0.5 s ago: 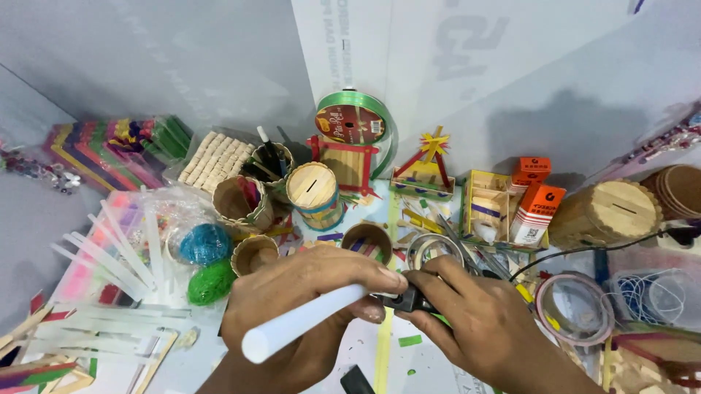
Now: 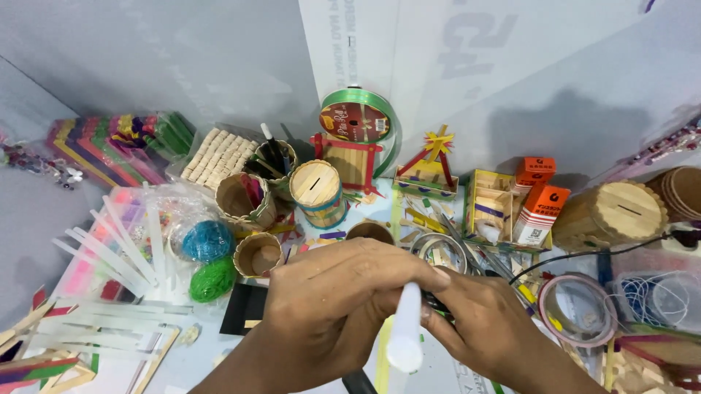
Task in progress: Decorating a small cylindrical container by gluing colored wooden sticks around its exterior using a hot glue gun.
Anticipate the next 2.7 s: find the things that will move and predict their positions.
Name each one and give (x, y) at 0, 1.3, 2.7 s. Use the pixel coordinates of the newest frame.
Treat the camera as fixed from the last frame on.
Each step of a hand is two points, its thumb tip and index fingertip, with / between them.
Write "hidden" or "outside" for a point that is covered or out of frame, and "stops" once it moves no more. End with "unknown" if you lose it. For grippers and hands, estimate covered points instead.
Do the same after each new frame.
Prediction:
black hot glue gun: (434, 302) (429, 300) (439, 284)
long translucent glue stick: (407, 323) (546, 295) (577, 204)
left hand: (407, 284)/(437, 282) (418, 263)/(455, 271) (465, 249)/(468, 254)
right hand: (421, 310)/(414, 280) (410, 310)/(408, 287) (417, 291)/(414, 285)

